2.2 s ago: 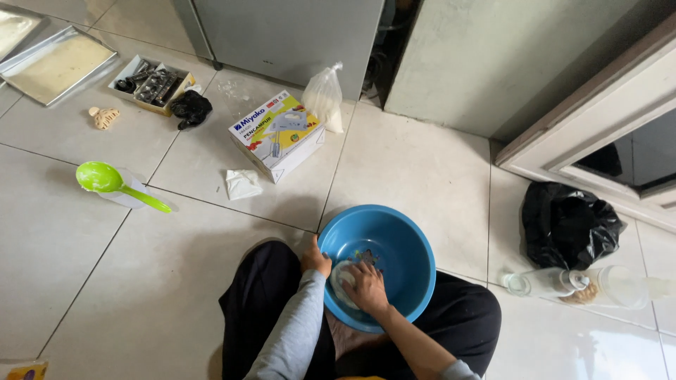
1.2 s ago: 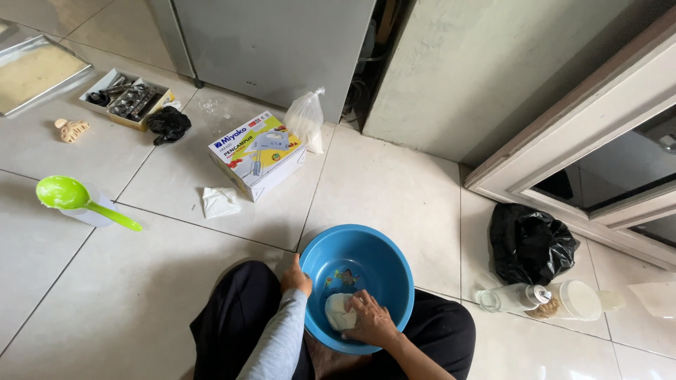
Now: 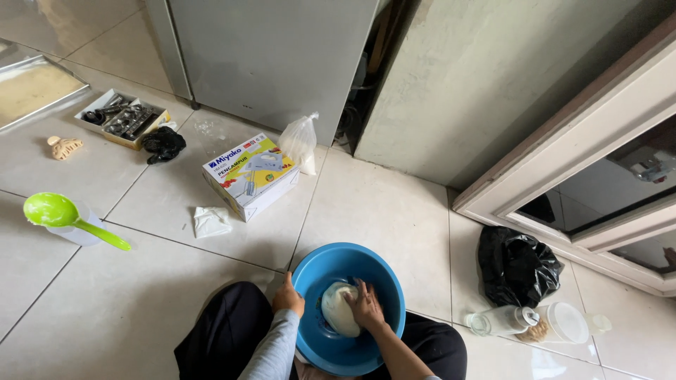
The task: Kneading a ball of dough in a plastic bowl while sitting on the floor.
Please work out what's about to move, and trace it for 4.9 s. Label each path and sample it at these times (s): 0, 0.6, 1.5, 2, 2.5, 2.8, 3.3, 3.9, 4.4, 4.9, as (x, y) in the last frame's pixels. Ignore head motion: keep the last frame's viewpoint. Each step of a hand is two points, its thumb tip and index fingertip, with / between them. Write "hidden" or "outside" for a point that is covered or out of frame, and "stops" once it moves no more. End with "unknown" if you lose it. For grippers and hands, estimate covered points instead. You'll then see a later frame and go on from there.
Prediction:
white dough ball: (342, 308) (328, 328) (323, 325) (328, 320) (328, 321) (330, 322) (330, 320) (343, 323) (336, 284) (334, 293)
right hand: (344, 293)/(356, 278) (326, 348)/(337, 339) (310, 327)/(323, 318) (310, 315)/(324, 292) (314, 317)/(326, 297) (316, 319)/(327, 297) (317, 317)/(328, 298) (368, 297)/(373, 299) (322, 293)/(331, 285) (311, 302)/(317, 290)

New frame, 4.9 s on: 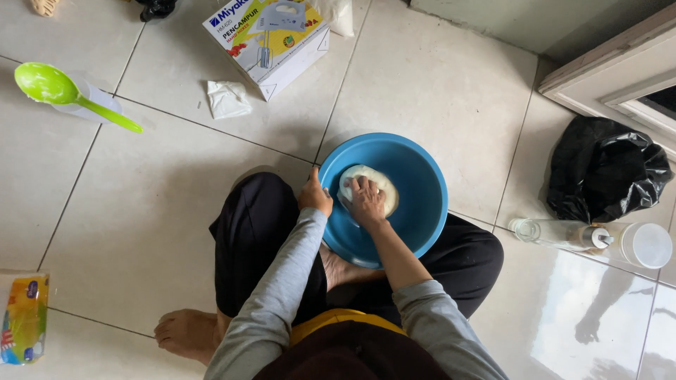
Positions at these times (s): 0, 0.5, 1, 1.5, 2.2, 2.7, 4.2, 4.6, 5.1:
white dough ball: (368, 191) (367, 196) (368, 222) (365, 209) (397, 180) (371, 200) (353, 220) (354, 210) (356, 210)
right hand: (342, 199)/(349, 187) (400, 172)/(397, 168) (350, 236)/(370, 234) (350, 201)/(359, 185) (440, 178)/(422, 173) (361, 225)/(348, 210) (330, 219)/(334, 211) (330, 196)/(337, 191) (344, 185)/(346, 183)

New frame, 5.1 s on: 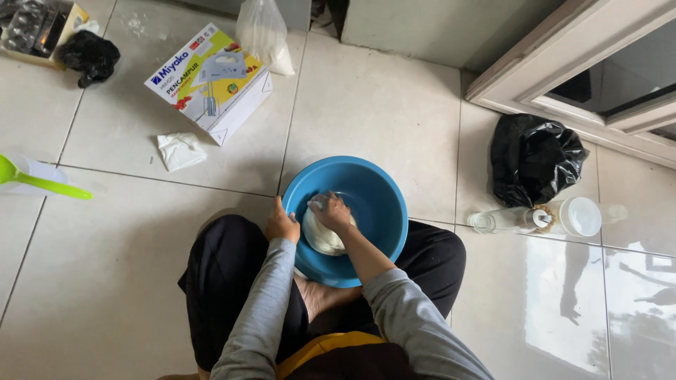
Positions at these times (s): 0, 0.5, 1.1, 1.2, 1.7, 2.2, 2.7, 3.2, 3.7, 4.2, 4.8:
white dough ball: (326, 227) (339, 255) (335, 250) (335, 251) (330, 237) (329, 229) (336, 240) (334, 247) (333, 240) (336, 239) (341, 242)
right hand: (311, 205)/(313, 203) (333, 258)/(348, 239) (326, 256)/(329, 226) (325, 256)/(323, 233) (319, 248)/(325, 218) (316, 222)/(328, 201) (319, 242)/(329, 214) (330, 255)/(330, 229) (325, 242)/(332, 218) (330, 243)/(336, 218) (336, 235)/(344, 221)

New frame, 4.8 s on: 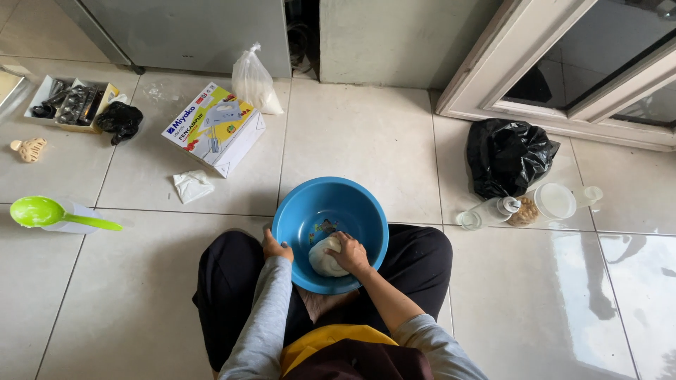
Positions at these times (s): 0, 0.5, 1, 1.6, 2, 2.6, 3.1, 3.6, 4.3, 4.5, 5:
white dough ball: (330, 256) (340, 245) (328, 226) (322, 226) (313, 234) (324, 236) (326, 247) (327, 249) (325, 239) (330, 248) (324, 234)
blue plastic bowl: (330, 235) (329, 235) (334, 229) (336, 226) (335, 226) (339, 223) (343, 221) (343, 222) (347, 221) stops
left hand: (282, 240)/(267, 228) (281, 243)/(266, 231) (286, 235)/(273, 224) (287, 233)/(275, 220) (287, 232)/(275, 218) (290, 228)/(277, 215) (295, 231)/(279, 212) (296, 232)/(279, 213) (300, 229)/(283, 211) (301, 226)/(286, 217) (300, 226)/(289, 211)
right hand: (324, 250)/(330, 237) (361, 220)/(357, 230) (313, 236)/(318, 220) (307, 242)/(302, 224) (316, 269)/(303, 250) (300, 219)/(314, 215) (328, 244)/(325, 220) (319, 247)/(323, 236) (327, 252)/(323, 240) (330, 263)/(330, 252) (311, 219)/(318, 212)

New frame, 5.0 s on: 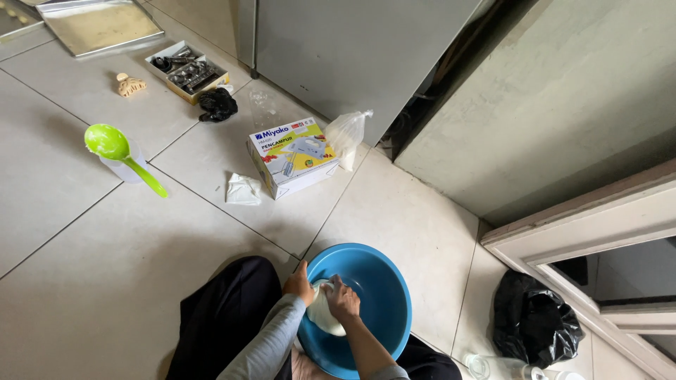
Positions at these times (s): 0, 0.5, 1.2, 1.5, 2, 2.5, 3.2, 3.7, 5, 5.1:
white dough ball: (327, 307) (332, 321) (319, 323) (357, 312) (341, 291) (344, 296) (334, 321) (323, 310) (337, 303) (337, 302)
left hand: (307, 285)/(306, 264) (309, 284)/(307, 266) (300, 277)/(294, 259) (297, 277)/(290, 257) (301, 276)/(291, 256) (313, 272)/(303, 259) (312, 274)/(301, 262) (307, 278)/(300, 263) stops
right hand: (324, 284)/(332, 282) (347, 336)/(341, 327) (310, 337)/(320, 312) (364, 305)/(373, 300) (327, 322)/(318, 304) (373, 277)/(369, 286) (328, 328)/(344, 308) (317, 286)/(320, 287) (312, 317)/(313, 312) (313, 317)/(313, 312)

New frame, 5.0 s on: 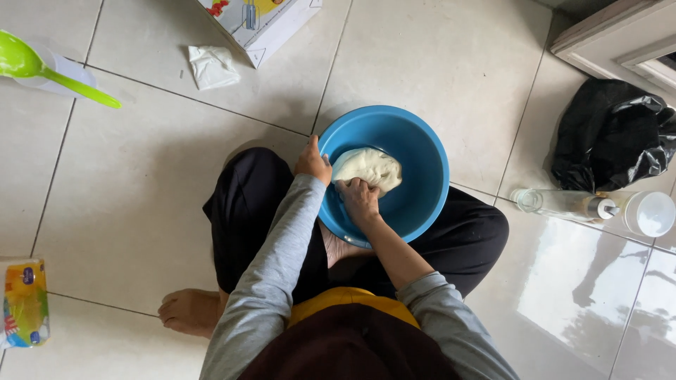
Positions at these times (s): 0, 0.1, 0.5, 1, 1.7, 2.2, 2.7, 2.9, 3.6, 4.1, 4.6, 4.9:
white dough ball: (367, 171) (366, 170) (367, 176) (359, 171) (346, 186) (353, 172) (354, 201) (363, 203) (364, 179) (366, 174) (371, 208) (371, 202)
right hand: (343, 191)/(343, 187) (344, 191)/(343, 186) (378, 197)/(378, 182) (390, 134)/(376, 143) (340, 206)/(342, 187) (353, 169)/(358, 150) (364, 228)/(357, 203) (365, 224)/(371, 206) (353, 215)/(331, 198) (362, 145)/(372, 146) (363, 212)/(367, 186) (345, 225)/(354, 196)

